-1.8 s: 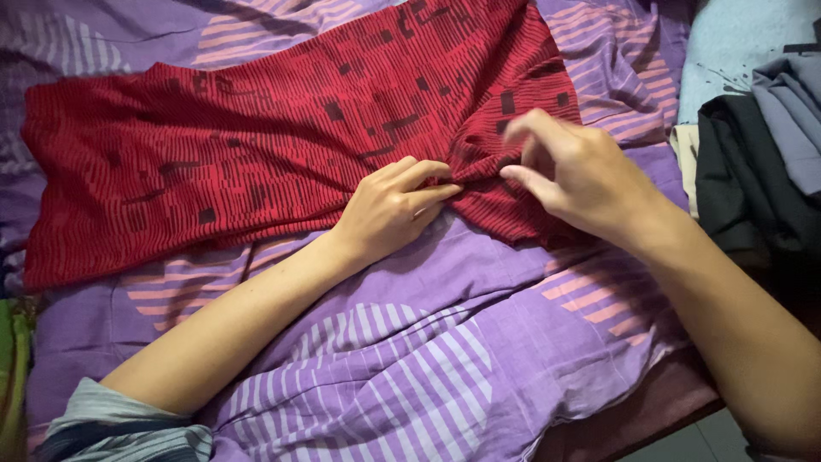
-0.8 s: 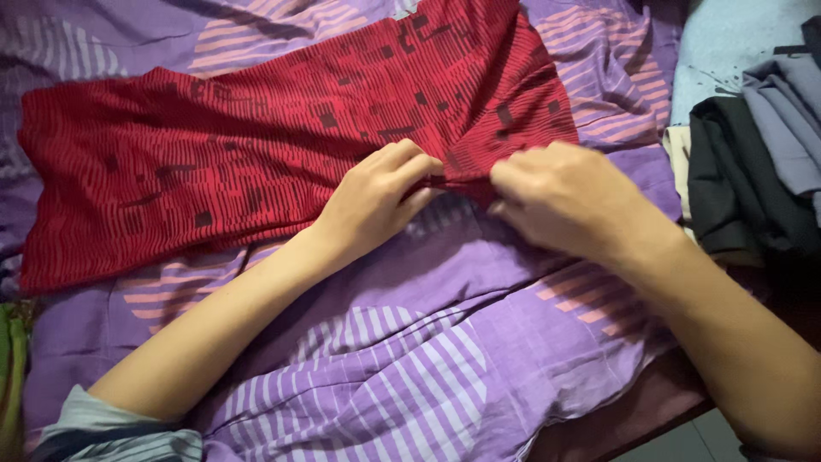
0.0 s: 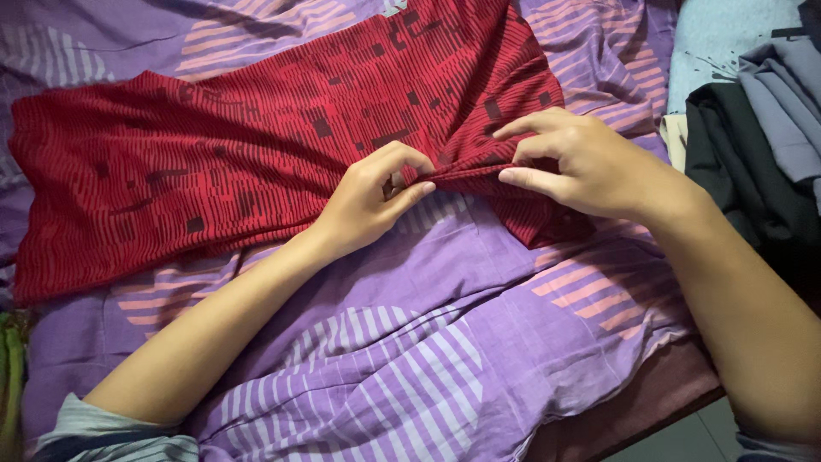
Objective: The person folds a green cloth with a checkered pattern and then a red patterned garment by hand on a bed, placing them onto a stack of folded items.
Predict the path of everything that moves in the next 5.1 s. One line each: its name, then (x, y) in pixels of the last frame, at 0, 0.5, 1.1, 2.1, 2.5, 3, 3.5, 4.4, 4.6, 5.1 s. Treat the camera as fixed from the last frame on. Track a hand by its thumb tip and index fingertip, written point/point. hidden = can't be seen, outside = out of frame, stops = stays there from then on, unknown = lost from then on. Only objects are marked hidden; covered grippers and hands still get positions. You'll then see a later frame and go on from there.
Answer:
red patterned T-shirt: (298, 144) (302, 141) (303, 142) (434, 124) (328, 144) (383, 175) (369, 181) (309, 143) (319, 172) (278, 52)
left hand: (431, 190)/(429, 171) (434, 197)/(432, 168) (380, 187)/(376, 171) (256, 249)/(236, 212) outside (137, 153)/(123, 137) (165, 157)/(162, 125) outside outside outside
right hand: (508, 183)/(512, 170) (452, 203)/(430, 159) (498, 149)/(505, 130) (656, 37)/(656, 25) outside (556, 49)/(545, 33) (543, 52)/(536, 51) outside outside outside

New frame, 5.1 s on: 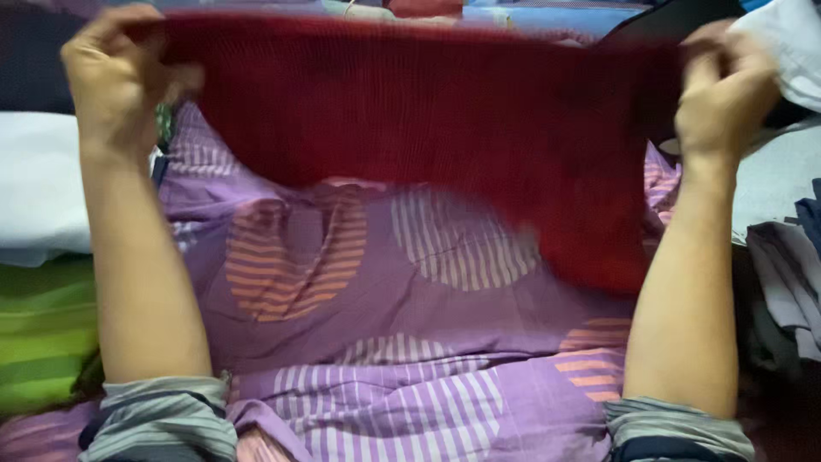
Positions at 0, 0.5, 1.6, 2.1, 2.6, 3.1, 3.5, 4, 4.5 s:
red patterned T-shirt: (443, 113) (398, 178) (360, 224) (406, 210) (397, 199) (391, 201) (379, 204) (370, 198) (377, 197)
left hand: (162, 35)/(164, 23) (105, 102)/(100, 112) (398, 194)/(393, 176) (407, 186)/(407, 160) (463, 268)/(511, 227) (484, 255)/(523, 235) (485, 251)/(539, 233) (459, 174)/(462, 186) (472, 194)/(473, 193)
right hand: (677, 71)/(679, 70) (567, 203)/(563, 196) (422, 199)/(402, 192) (603, 179)/(594, 179) (598, 174)/(581, 136) (581, 158)/(566, 126) (583, 173)/(565, 172) (579, 146)/(595, 166) (610, 189)/(616, 192)

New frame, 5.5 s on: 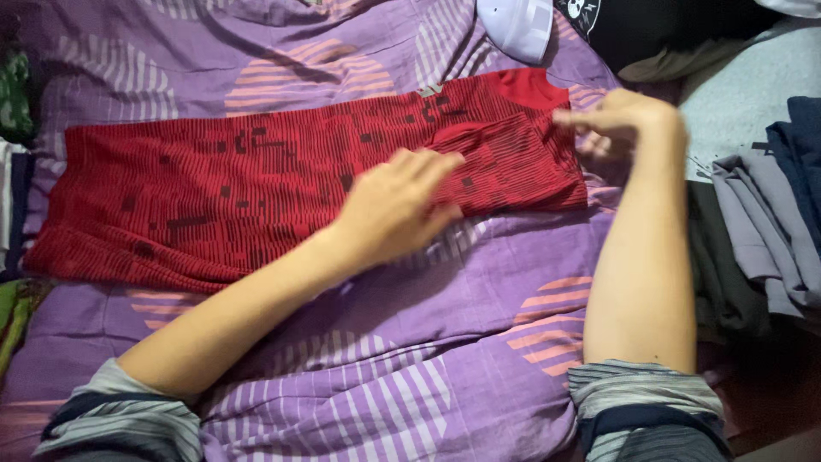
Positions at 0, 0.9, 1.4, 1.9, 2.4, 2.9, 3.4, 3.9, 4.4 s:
red patterned T-shirt: (321, 177) (360, 175) (292, 169) (279, 166) (374, 163) (439, 159) (453, 147) (470, 138) (470, 132)
left hand: (446, 214)/(451, 155) (376, 174)/(373, 129) (202, 213)/(160, 181) (164, 189)/(153, 193) (139, 148)/(154, 148) (452, 57)/(452, 55) (546, 143)/(538, 92) (407, 75)/(392, 69) (396, 75)/(371, 85)
right hand: (554, 123)/(577, 139) (487, 49)/(508, 15) unknown

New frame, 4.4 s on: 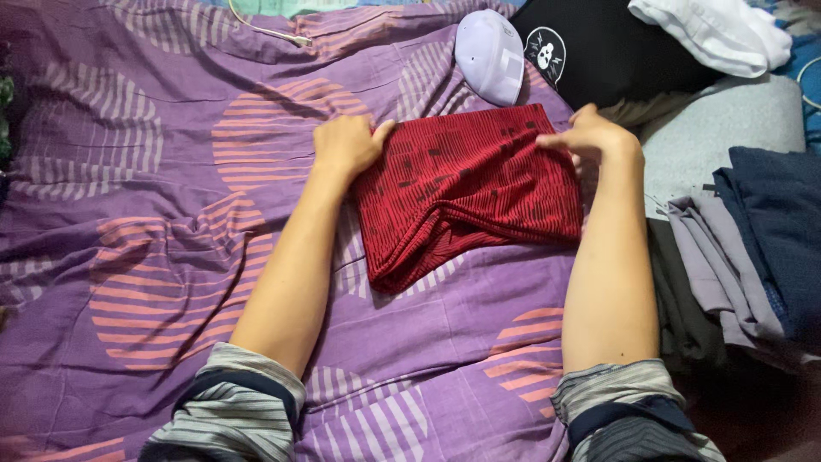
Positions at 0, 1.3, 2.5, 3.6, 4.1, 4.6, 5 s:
red patterned T-shirt: (462, 186) (474, 183) (477, 202) (333, 103) (353, 221) (382, 212) (375, 212)
left hand: (393, 131)/(368, 138) (519, 245)/(519, 235) (367, 254)/(429, 225) (198, 25)/(234, 38) (199, 82)/(209, 100) (270, 138)/(280, 141) (273, 169)/(289, 159)
right hand: (541, 144)/(575, 118) (578, 171)/(583, 136) (503, 140)/(513, 119) (486, 104)/(463, 84) (467, 134)/(460, 115) (466, 123)/(470, 105) (338, 151)/(363, 114)

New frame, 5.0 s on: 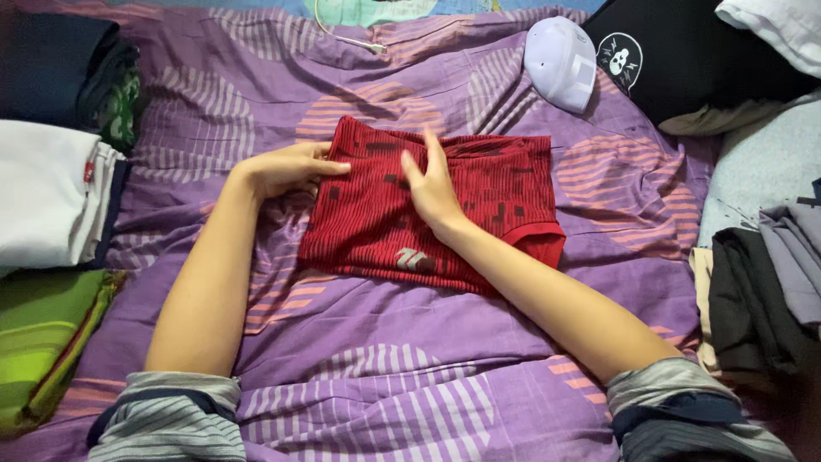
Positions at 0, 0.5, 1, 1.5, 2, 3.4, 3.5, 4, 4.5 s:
red patterned T-shirt: (434, 212) (400, 201) (357, 195) (408, 208) (408, 210) (412, 209) (412, 207) (388, 206) (343, 217)
left hand: (344, 167)/(358, 159) (352, 100)/(363, 82) (351, 99)/(360, 68) (488, 258)/(496, 243) (486, 305)/(479, 278) (401, 150)/(407, 142) (395, 152)/(393, 128) (336, 139)/(337, 128) (299, 150)/(282, 171)
right hand: (405, 152)/(430, 119) (434, 144)/(429, 123) (392, 184)/(374, 181) (454, 152)/(448, 140) (451, 161)/(454, 131) (452, 149)/(455, 120) (455, 136)/(459, 116) (435, 165)/(454, 192) (399, 239)/(411, 237)

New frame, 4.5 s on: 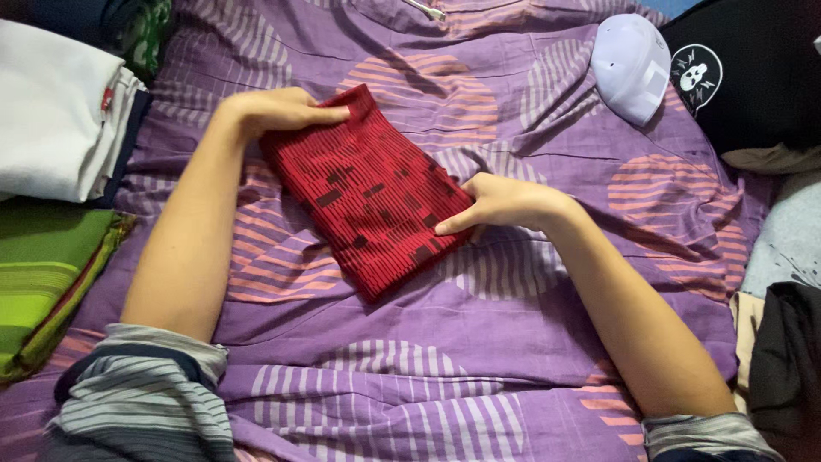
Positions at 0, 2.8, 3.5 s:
red patterned T-shirt: (369, 193) (27, 263) (27, 263)
right hand: (439, 229)/(449, 228) (161, 308)/(131, 284) (494, 171)/(487, 172)

